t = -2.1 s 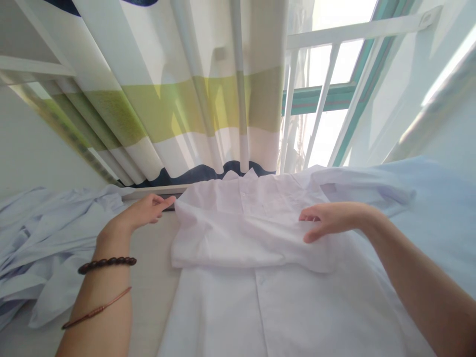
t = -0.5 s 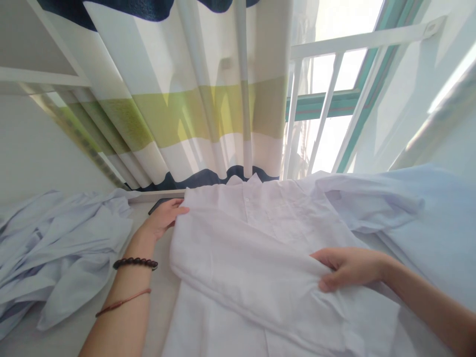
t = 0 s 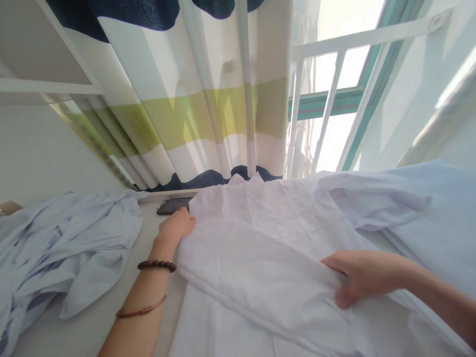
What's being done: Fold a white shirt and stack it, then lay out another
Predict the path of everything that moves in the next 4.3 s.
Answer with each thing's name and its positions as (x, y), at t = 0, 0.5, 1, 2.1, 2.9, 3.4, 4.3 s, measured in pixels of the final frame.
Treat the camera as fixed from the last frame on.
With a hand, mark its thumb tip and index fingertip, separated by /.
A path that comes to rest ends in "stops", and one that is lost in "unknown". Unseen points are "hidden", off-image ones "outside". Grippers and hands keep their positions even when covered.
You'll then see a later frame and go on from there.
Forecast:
white button-up shirt: (263, 278) (261, 270) (261, 270) (272, 245) (265, 253) (269, 255) (270, 252)
right hand: (342, 306)/(328, 289) (279, 214)/(279, 201) (293, 217)/(295, 206) (280, 179)/(285, 185) (282, 179)/(285, 186) (282, 183)/(285, 183) (281, 183)/(284, 184)

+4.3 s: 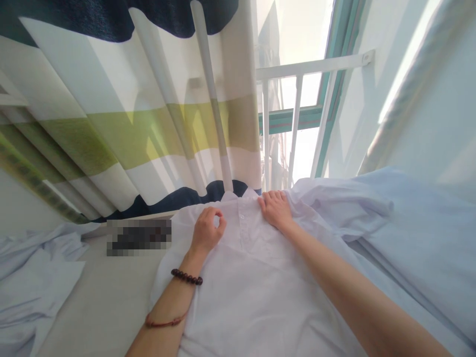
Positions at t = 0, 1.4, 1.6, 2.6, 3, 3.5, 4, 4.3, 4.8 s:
white button-up shirt: (254, 288) (254, 288) (254, 288) (254, 288) (254, 288) (254, 288) (252, 293) (249, 299) (240, 312)
left hand: (220, 217)/(222, 217) (221, 221)/(217, 204) (221, 221)/(217, 204) (226, 222)/(220, 205) (225, 221)/(222, 205) (226, 235)/(222, 220) (223, 237)/(220, 222) (221, 234)/(220, 224) (220, 234)/(224, 238)
right hand: (260, 198)/(263, 199) (260, 198)/(263, 199) (259, 198)/(263, 199) (259, 198)/(263, 198) (259, 198)/(262, 198) (268, 208)/(270, 191) unknown

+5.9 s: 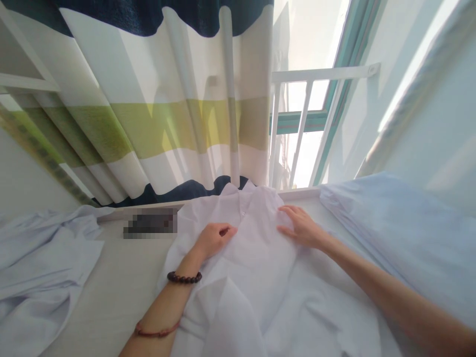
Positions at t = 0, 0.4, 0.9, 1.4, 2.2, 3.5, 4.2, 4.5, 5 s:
white button-up shirt: (249, 283) (250, 274) (254, 275) (254, 261) (252, 263) (258, 254) (258, 245) (260, 244) (253, 240)
left hand: (237, 228)/(234, 238) (239, 232)/(241, 226) (243, 248)/(246, 227) unknown
right hand: (279, 227)/(277, 213) (318, 204)/(324, 211) (289, 178)/(288, 185) (280, 184)/(277, 187) (268, 190)/(264, 194) (271, 186)/(271, 185) (270, 166)/(265, 158) (272, 161)/(271, 165) (260, 167)/(259, 169)

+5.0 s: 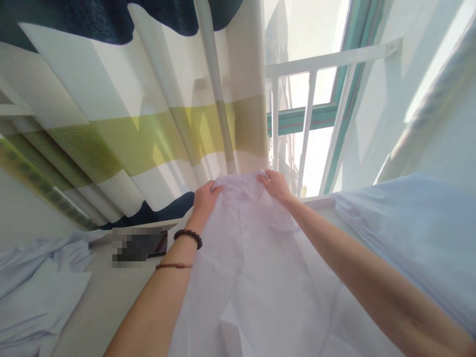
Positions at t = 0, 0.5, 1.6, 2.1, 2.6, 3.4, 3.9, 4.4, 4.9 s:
white button-up shirt: (254, 273) (249, 283) (256, 286) (265, 271) (271, 263) (267, 269) (258, 285) (260, 291) (260, 291)
left hand: (222, 186)/(218, 189) (237, 235)/(229, 218) (279, 194)/(277, 190) (289, 179)/(284, 172) (295, 191)/(274, 168) (315, 216)/(314, 199) (282, 236)/(284, 224) (312, 300)/(302, 251) (296, 277)/(298, 258)
right hand: (260, 176)/(259, 178) (277, 183)/(277, 193) (344, 248)/(322, 240) (360, 235)/(364, 246) (365, 239)/(362, 244) (360, 243)/(358, 252) (353, 250)/(338, 251) (295, 204)/(293, 192) (296, 208)/(297, 195)

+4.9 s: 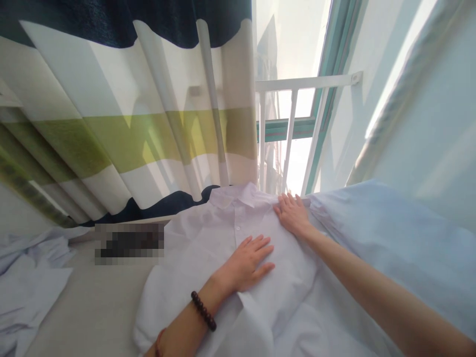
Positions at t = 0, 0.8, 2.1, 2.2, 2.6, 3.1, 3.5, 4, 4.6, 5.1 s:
white button-up shirt: (242, 283) (239, 292) (240, 306) (239, 307) (238, 312) (242, 308) (243, 310) (242, 314) stops
left hand: (273, 265)/(277, 250) (179, 254)/(194, 240) (139, 256)/(147, 251) unknown
right hand: (278, 207)/(279, 196) (234, 277)/(231, 268) (271, 286)/(244, 252) (263, 279)/(245, 250) (261, 286)/(237, 263) (274, 292)/(266, 273) (262, 288)/(260, 269) (285, 266)/(283, 261) (268, 301)/(266, 287) (263, 267)/(261, 263)

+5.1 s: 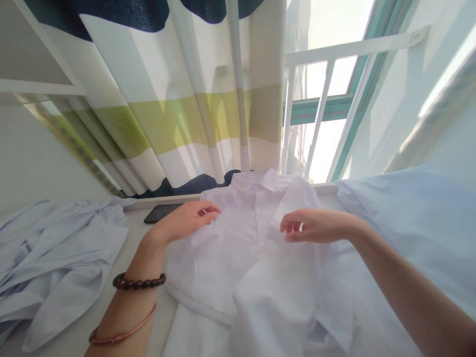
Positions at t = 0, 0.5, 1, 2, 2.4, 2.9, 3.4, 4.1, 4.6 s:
left hand: (218, 217)/(221, 218) (199, 214)/(187, 205) unknown
right hand: (285, 238)/(283, 237) (248, 252)/(244, 240) (273, 262)/(272, 258) (277, 310)/(273, 309) (376, 168)/(374, 174) (316, 220)/(322, 221) (292, 258)/(286, 254) (302, 226)/(290, 221) (310, 230)/(305, 220)

